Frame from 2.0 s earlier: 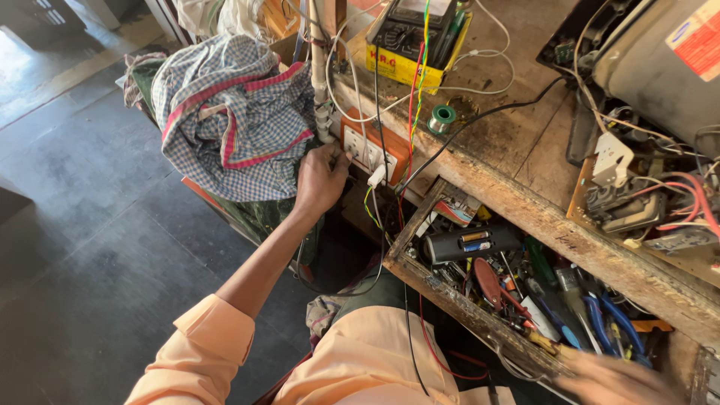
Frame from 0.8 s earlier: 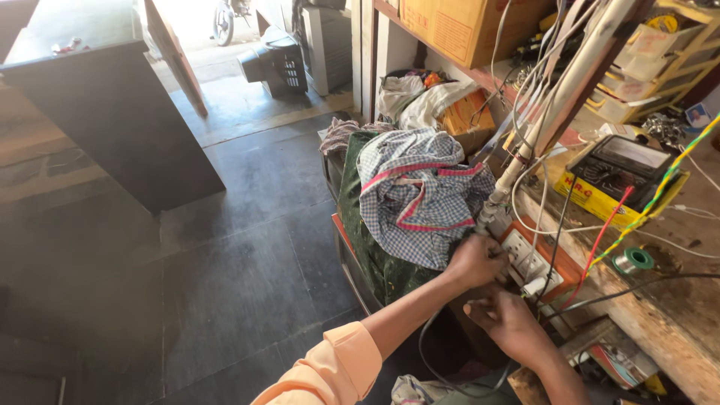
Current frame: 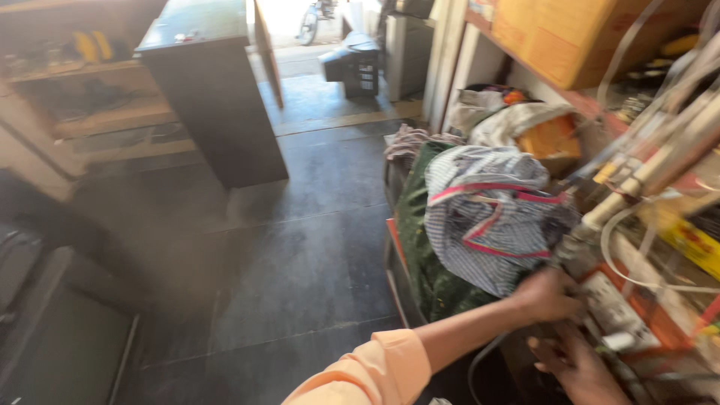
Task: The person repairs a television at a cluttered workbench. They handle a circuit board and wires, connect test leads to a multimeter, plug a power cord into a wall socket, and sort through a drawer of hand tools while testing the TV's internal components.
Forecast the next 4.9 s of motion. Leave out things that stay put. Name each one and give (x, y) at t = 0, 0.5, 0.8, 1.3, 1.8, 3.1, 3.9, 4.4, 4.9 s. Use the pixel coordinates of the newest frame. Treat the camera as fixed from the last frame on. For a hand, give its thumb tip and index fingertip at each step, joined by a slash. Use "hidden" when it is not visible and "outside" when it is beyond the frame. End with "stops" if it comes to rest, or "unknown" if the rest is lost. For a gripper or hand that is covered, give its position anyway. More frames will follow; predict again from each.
black power cord: (474, 369) (472, 372) (471, 374) (475, 348) (483, 335) hidden hidden hidden (478, 340)
left hand: (592, 309)/(587, 308) (597, 316)/(596, 306) (571, 313)/(570, 311) (561, 312)/(560, 315) (557, 303)/(553, 308) (581, 301)/(569, 304) (585, 305)/(575, 306) (573, 304)/(562, 303) (557, 304)/(553, 306)
right hand: (528, 336)/(540, 308) (523, 323)/(533, 302) (525, 355)/(536, 327) (508, 350)/(520, 324) (508, 349)/(516, 327) (545, 324)/(541, 320) (546, 323)/(543, 320) (552, 327)/(550, 323) (562, 330)/(559, 321)

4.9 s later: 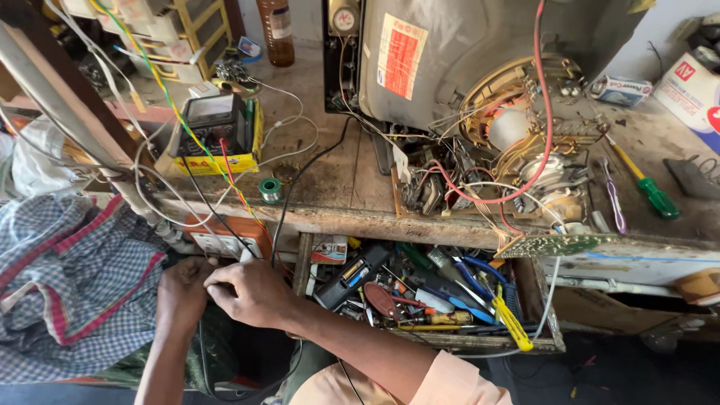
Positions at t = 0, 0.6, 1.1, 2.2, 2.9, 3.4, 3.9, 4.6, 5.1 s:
black power cord: (204, 354) (202, 350) (203, 348) (203, 348) (203, 348) (201, 348) (202, 348) (203, 349) (233, 372)
right hand: (211, 291)/(206, 286) (211, 291)/(206, 286) (214, 290)/(211, 284) (217, 289)/(210, 283) (217, 294)/(211, 278) (214, 295)/(208, 276) (214, 300)/(201, 267) (213, 304)/(199, 271) (213, 306)/(196, 269)

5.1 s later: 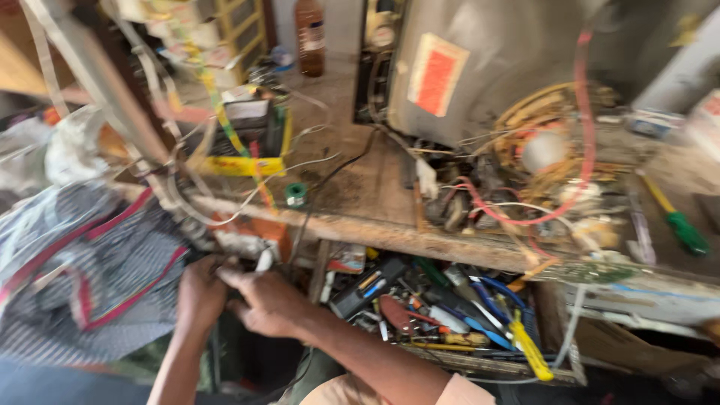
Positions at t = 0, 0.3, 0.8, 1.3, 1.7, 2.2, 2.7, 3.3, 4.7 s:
black power cord: (243, 374) (260, 390) (239, 374) (233, 371) (232, 371) hidden hidden hidden hidden
left hand: (229, 266)/(233, 261) (227, 265)/(232, 261) (241, 255)/(236, 247) (231, 255)/(233, 248) (230, 257)/(233, 249) (234, 260)/(241, 258) (233, 259)/(237, 261) (239, 253)/(241, 254) (238, 254)/(241, 255)
right hand: (231, 306)/(218, 268) (231, 306)/(218, 264) (235, 299)/(220, 259) (224, 303)/(216, 256) (228, 304)/(221, 255) (233, 307)/(220, 270) (237, 313)/(223, 266) (236, 286)/(220, 270) (236, 287)/(221, 267)

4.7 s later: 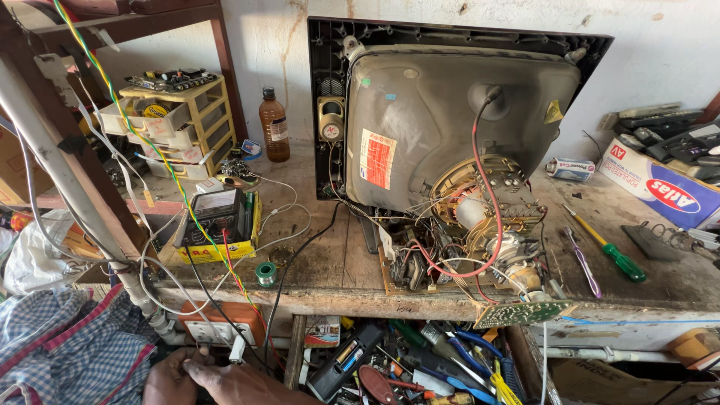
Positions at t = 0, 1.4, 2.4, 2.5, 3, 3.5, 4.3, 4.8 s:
left hand: (210, 346)/(212, 346) (205, 350)/(209, 354) (204, 350)/(209, 349) (204, 349)/(209, 350) (202, 354)/(206, 352) (202, 354)/(206, 352) (199, 357)/(205, 356) (197, 359)/(200, 359)
right hand: (206, 383)/(190, 363) outside/(190, 365) outside/(195, 363) outside/(195, 364) outside/(195, 364) outside/(192, 366) outside/(192, 365) outside/(186, 361)

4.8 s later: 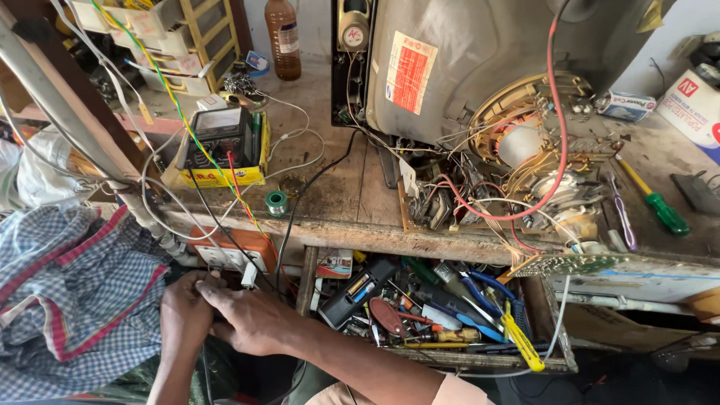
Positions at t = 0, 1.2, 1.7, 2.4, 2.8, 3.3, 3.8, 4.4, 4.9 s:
black power cord: (206, 371) (207, 365) (206, 362) (207, 363) (207, 361) (232, 299) (255, 297) stops
left hand: (211, 279)/(215, 279) (213, 277)/(216, 283) (213, 279)/(216, 279) (204, 281)/(200, 276) (193, 277)/(181, 275) (244, 272)/(225, 265) (401, 248)/(395, 241) (408, 245)/(400, 233) (411, 238)/(404, 230)
right hand: (213, 335)/(200, 281) (214, 336)/(200, 282) (214, 335)/(201, 278) (215, 330)/(197, 270) (214, 323)/(193, 272) (264, 292)/(255, 278) (508, 265)/(507, 266) (570, 246)/(579, 239) (546, 247)/(554, 233)

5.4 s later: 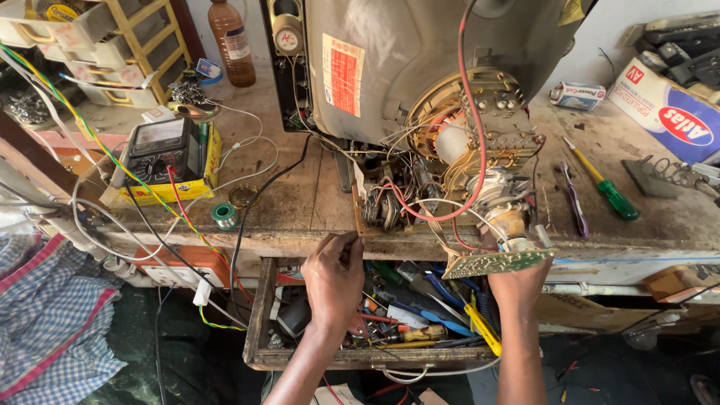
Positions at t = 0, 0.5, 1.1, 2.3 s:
left hand: (357, 240)/(353, 235) (357, 239)/(353, 236) (355, 245)/(352, 241) (376, 284)/(376, 276)
right hand: (484, 233)/(502, 231) (485, 233)/(518, 232) (485, 234)/(526, 229) (381, 267)/(376, 268)

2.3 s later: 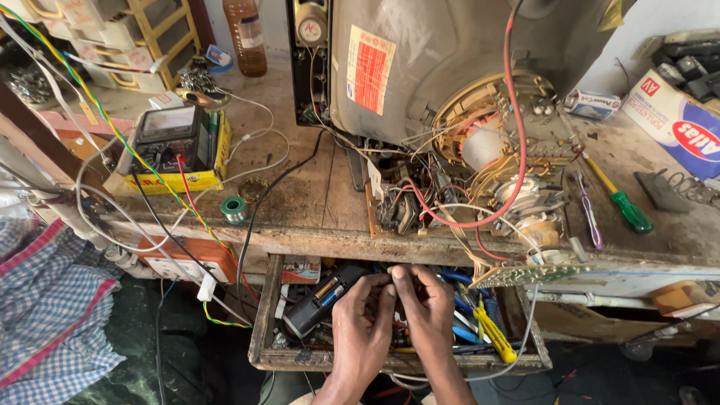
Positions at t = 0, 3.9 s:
left hand: (391, 289)/(390, 281) (375, 264)/(371, 265)
right hand: (395, 271)/(389, 271) (382, 281)/(375, 287)

